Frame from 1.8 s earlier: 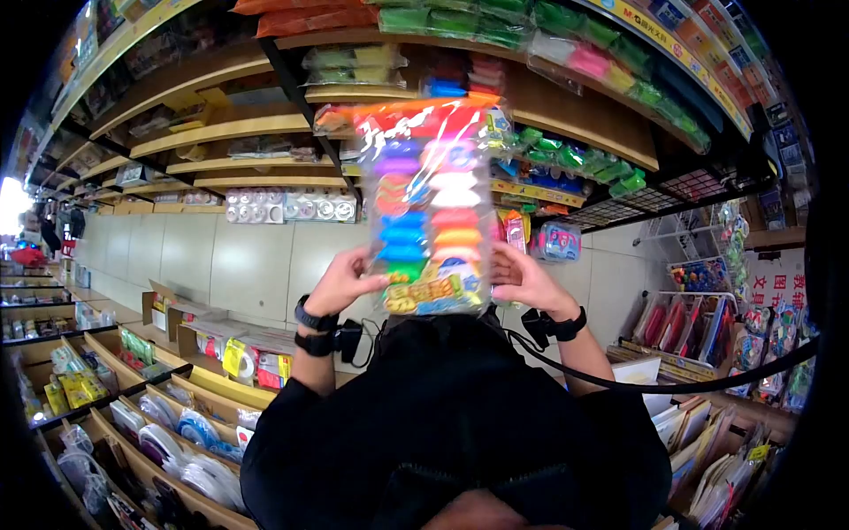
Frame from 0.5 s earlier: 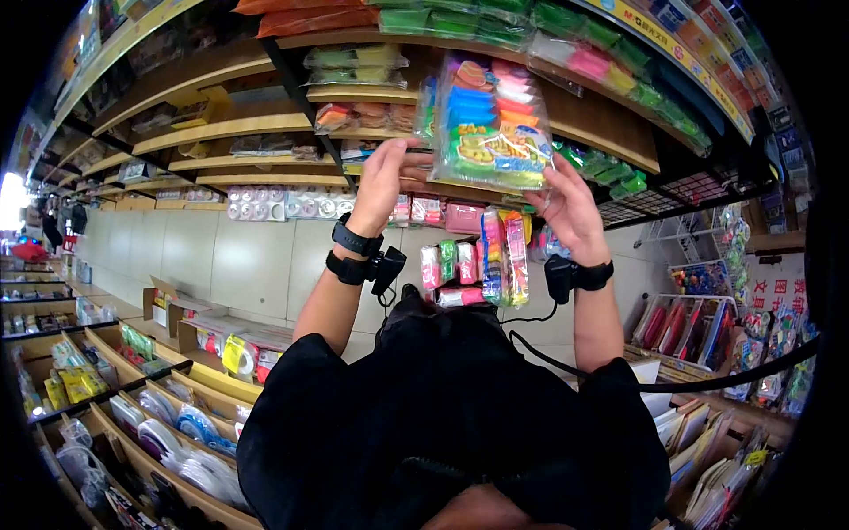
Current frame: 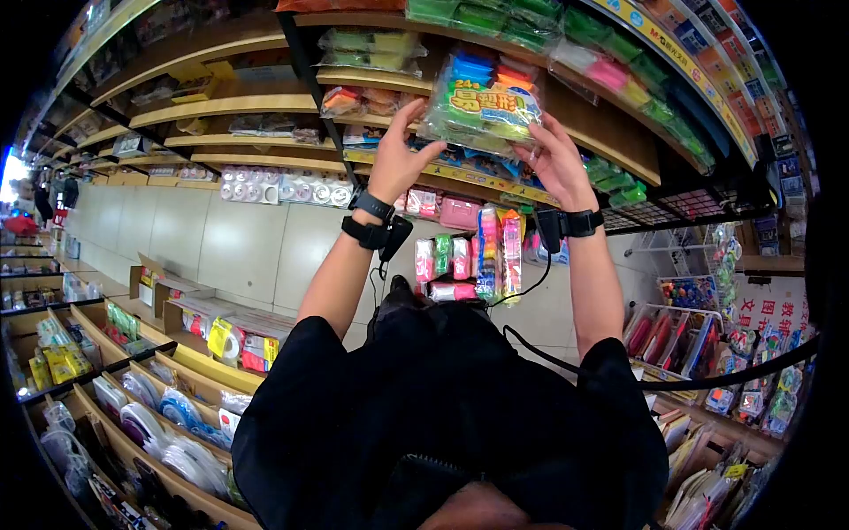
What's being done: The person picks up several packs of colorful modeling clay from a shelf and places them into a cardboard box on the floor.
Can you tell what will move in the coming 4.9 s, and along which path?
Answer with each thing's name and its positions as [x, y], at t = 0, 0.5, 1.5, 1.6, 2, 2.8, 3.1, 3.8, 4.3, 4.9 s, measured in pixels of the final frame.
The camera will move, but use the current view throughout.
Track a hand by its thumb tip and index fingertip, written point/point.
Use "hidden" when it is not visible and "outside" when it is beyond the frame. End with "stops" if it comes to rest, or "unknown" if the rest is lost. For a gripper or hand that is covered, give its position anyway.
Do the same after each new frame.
clear clay bag with red header: [486, 101] [492, 101] [475, 64] [473, 60] [474, 61] [469, 61] [457, 61] stops
left hand: [442, 139]/[422, 98] [429, 127]/[405, 102] [446, 71]/[441, 74] [447, 72]/[443, 75] [438, 78]/[443, 82] [362, 36]/[343, 41] [361, 39]/[349, 46] [366, 36]/[350, 44] [352, 32]/[332, 32] [356, 60]/[335, 46]
right hand: [536, 121]/[532, 108] [562, 129]/[551, 119] [504, 85]/[522, 67] [503, 83]/[519, 64] [499, 86]/[518, 68] [532, 66]/[518, 62] [521, 60]/[506, 59] [522, 57]/[510, 55] [515, 56]/[507, 51] [511, 59]/[502, 56]

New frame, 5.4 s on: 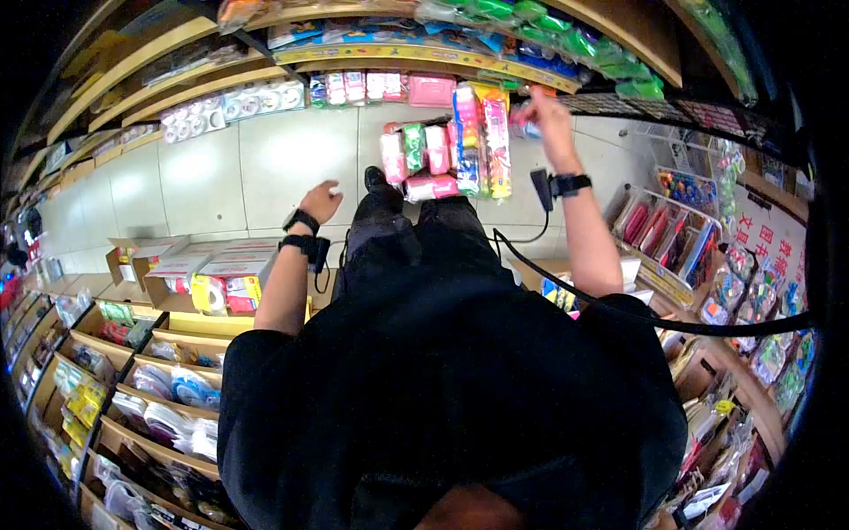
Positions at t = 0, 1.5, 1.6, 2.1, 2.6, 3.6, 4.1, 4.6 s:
clear clay bag with red header: [495, 142] [572, 177] [576, 180] [536, 161] [522, 151] [568, 59] [568, 14] [561, 10]
left hand: [341, 191]/[336, 179] [413, 166]/[411, 151] [465, 170]/[456, 146] [497, 206]/[494, 168] [477, 208]/[476, 163] [515, 127]/[507, 65] [539, 28]/[528, 6] [520, 57]/[497, 0]
right hand: [534, 91]/[521, 94] [594, 219]/[582, 210] [603, 225]/[588, 215] [572, 220]/[556, 200] [552, 229]/[541, 189] [575, 177]/[582, 117] [607, 84]/[602, 55] [605, 78]/[599, 51]

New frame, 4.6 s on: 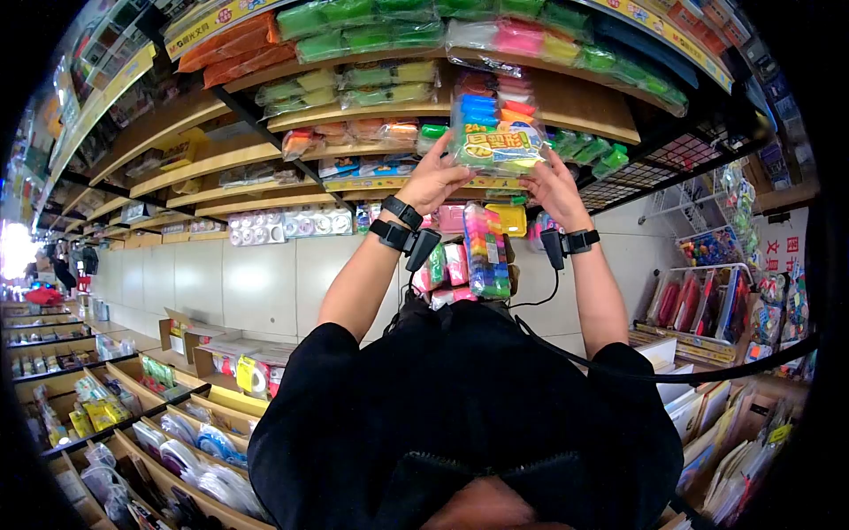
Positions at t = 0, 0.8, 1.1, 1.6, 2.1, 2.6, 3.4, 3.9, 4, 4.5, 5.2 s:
clear clay bag with red header: [497, 122] [478, 88] [477, 86] [494, 90] [474, 88] [471, 90] hidden hidden hidden hidden hidden
pink lion clay pack: [486, 250] [486, 250] [486, 250] [486, 250] [486, 250] [486, 250] [486, 250] [487, 244] [487, 246] [510, 243] [542, 254]
left hand: [467, 167]/[453, 130] [450, 115]/[452, 120] [415, 190]/[419, 189] [414, 169]/[413, 153] [407, 97]/[436, 78] [400, 94]/[413, 69] [402, 100]/[401, 72] [407, 104]/[407, 71] [407, 105]/[408, 71] [406, 105]/[406, 73] [411, 99]/[409, 66]
right hand: [537, 162]/[534, 142] [516, 93]/[522, 94] [517, 93]/[517, 96] [533, 94]/[531, 99] [516, 87]/[514, 85] [504, 86]/[501, 91] [538, 176]/[539, 166] [470, 283]/[495, 256] [473, 282]/[496, 255] [523, 263]/[521, 256] [567, 291]/[549, 279]

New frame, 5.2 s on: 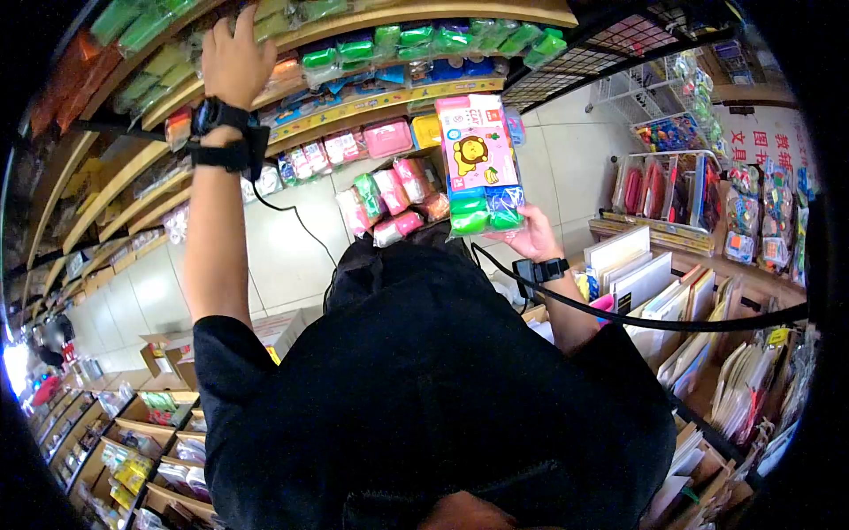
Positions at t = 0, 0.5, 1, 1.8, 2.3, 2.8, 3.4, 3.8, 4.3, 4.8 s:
pink lion clay pack: [479, 164] [465, 149] [471, 132] [501, 97] [548, 39] [564, 5] outside hidden hidden hidden
left hand: [270, 33]/outside [450, 212]/[442, 184] [450, 223]/[452, 178] [490, 164]/[481, 129] [544, 84]/[520, 53] [543, 24]/outside [535, 3]/outside [494, 59]/[484, 58] [392, 224]/[380, 227] [410, 194]/[380, 190]
right hand: [519, 203]/[495, 191] [510, 209]/[481, 184] [516, 224]/[487, 178] [567, 182]/[528, 146] [580, 101]/[563, 74] [581, 24]/[573, 14] [574, 27]/[573, 13] [580, 60]/[568, 46] [519, 207]/[513, 202] [523, 246]/[520, 241]

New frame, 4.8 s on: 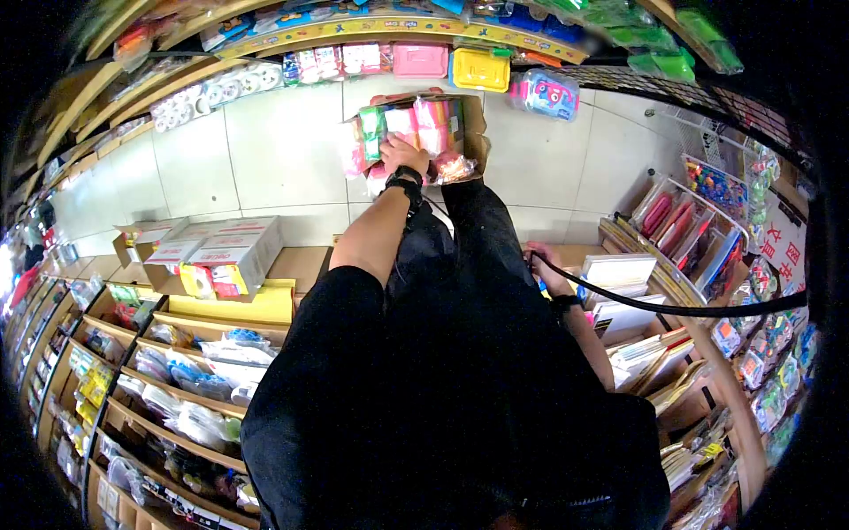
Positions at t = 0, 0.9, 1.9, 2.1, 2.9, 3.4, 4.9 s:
pink lion clay pack: [402, 127] [416, 129] [378, 145] [390, 173] [519, 198] [478, 145] [479, 156]
left hand: [420, 146]/[386, 132] [438, 142]/[397, 137] [384, 159]/[343, 135] [387, 221]/[349, 177] [501, 288]/[507, 238] [508, 156]/[509, 143] [461, 215]/[470, 155]
right hand: [528, 252]/[526, 244] [530, 246]/[529, 237] [544, 194]/[539, 182] [542, 175]/[529, 166] [561, 216]/[547, 167] [511, 226]/[553, 144] [608, 228]/[604, 191]

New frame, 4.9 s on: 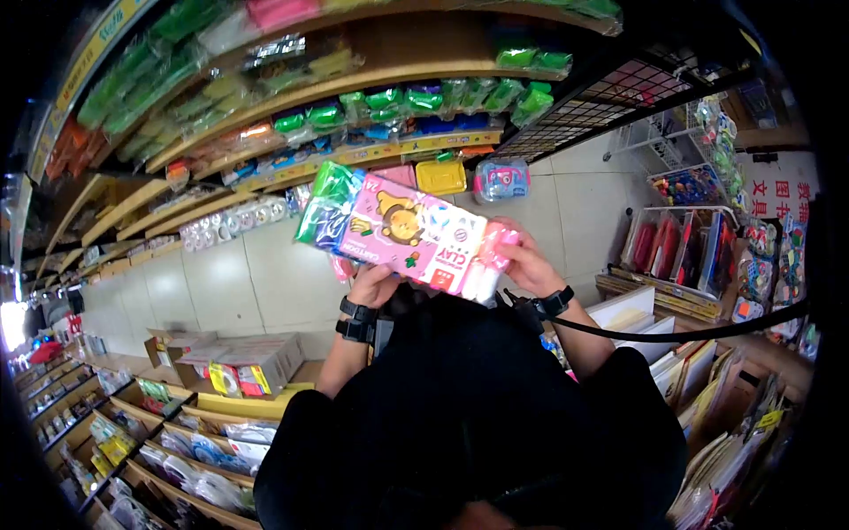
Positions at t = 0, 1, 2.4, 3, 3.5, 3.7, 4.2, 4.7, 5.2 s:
pink lion clay pack: [405, 232] [491, 262] [475, 256] [459, 249] [468, 251] [476, 253] [493, 250] [525, 177] [502, 157]
pink lion clay pack: hidden [387, 230] [422, 232] [380, 228] [409, 224] [423, 229] [462, 242] [506, 148] [492, 118]
left hand: [384, 265]/[393, 231] [395, 245]/[369, 237] [431, 283]/[427, 254] [375, 257]/[355, 243] [416, 278]/[409, 253] [426, 285]/[423, 258] [438, 333]/[462, 311] [483, 269]/[514, 266] [462, 207]/[484, 194]
right hand: [498, 245]/[490, 221] [547, 281]/[551, 263] [484, 253]/[480, 246] [491, 256]/[488, 250] [485, 255]/[483, 248] [487, 253]/[485, 246] [535, 261]/[529, 249] [561, 222]/[543, 187] [526, 172]/[520, 145]

